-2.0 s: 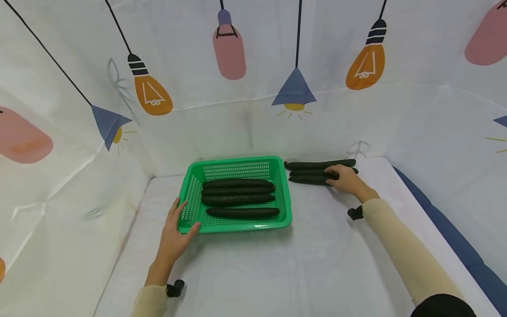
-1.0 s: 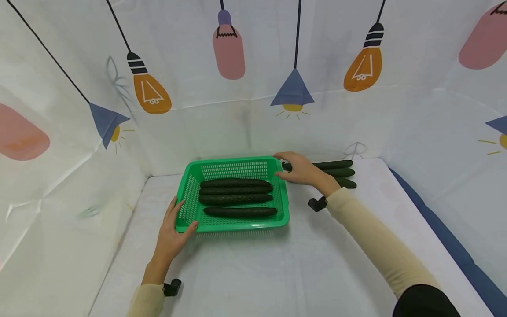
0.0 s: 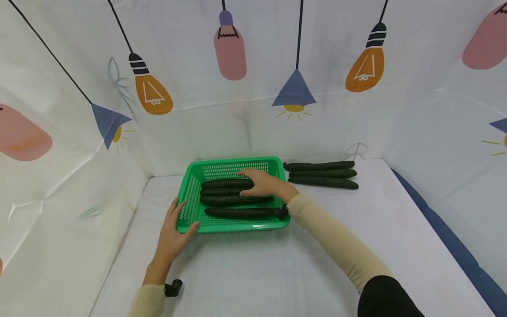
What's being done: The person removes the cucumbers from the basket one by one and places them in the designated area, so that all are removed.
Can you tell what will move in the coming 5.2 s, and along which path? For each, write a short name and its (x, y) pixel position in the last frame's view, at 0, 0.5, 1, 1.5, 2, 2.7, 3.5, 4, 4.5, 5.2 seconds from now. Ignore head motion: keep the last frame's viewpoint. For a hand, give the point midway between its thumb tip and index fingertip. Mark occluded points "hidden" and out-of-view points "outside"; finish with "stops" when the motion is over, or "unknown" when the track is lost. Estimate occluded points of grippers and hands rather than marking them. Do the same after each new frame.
dark green cucumber: (242, 213) (242, 213) (242, 213) (242, 213) (241, 214) (242, 213) (237, 208) (236, 204) (234, 198) (233, 196)
right hand: (238, 185) (235, 189) (235, 194) (233, 203) (234, 211) (238, 214) (236, 208) (237, 204) (240, 197) (239, 197)

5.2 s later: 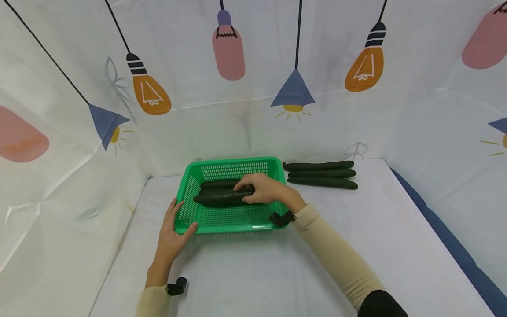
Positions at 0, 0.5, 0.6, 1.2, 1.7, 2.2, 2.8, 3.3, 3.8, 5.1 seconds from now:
dark green cucumber: (232, 196) (235, 195) (237, 194) (246, 189) (263, 186) (286, 186) (310, 187) (321, 188) (324, 190) (328, 189)
right hand: (238, 197) (242, 196) (243, 195) (257, 192) (273, 189) (293, 190) (317, 190) (327, 191) stops

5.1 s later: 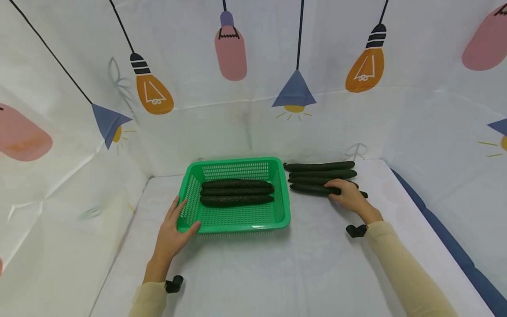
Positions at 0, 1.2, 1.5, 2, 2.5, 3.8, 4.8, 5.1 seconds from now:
right hand: (330, 192) (332, 189) (331, 188) (329, 189) (329, 191) (314, 177) (248, 169) (238, 177)

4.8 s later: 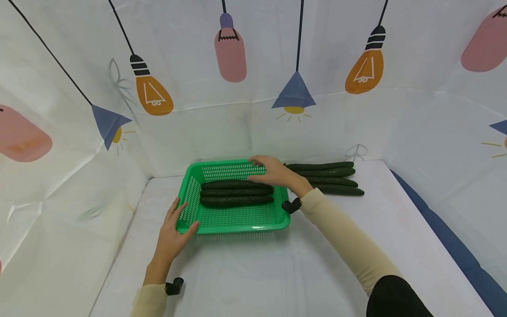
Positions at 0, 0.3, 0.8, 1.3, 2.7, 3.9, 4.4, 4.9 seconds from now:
thick dark green cucumber: (237, 202) (237, 202) (236, 201) (235, 204) (232, 203) (246, 179) (270, 180) (299, 181)
right hand: (248, 170) (237, 178) (230, 196) (231, 203) (231, 204) (251, 180) (276, 181) (305, 182)

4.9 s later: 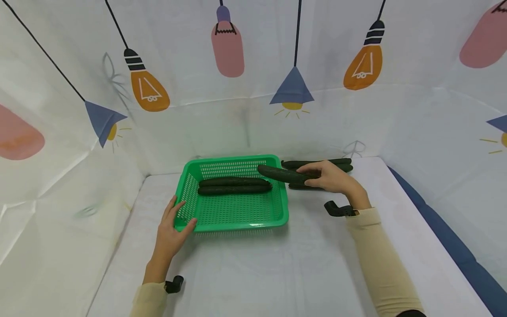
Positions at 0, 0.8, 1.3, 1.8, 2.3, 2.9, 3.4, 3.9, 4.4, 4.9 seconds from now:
thick dark green cucumber: (297, 178) (325, 181) (326, 189) (329, 193) stops
right hand: (304, 179) (334, 184) (332, 192) (332, 194) (333, 195) (332, 193) (328, 187) (308, 177) (280, 167) (256, 170)

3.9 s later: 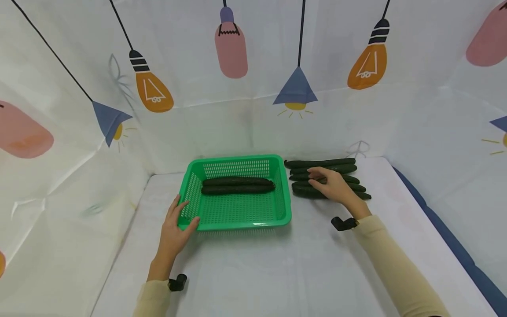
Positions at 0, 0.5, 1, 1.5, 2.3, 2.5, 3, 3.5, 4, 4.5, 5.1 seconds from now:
right hand: (311, 177) (283, 167) (259, 170) (246, 174) (239, 184) (238, 186) (237, 185) (236, 197) stops

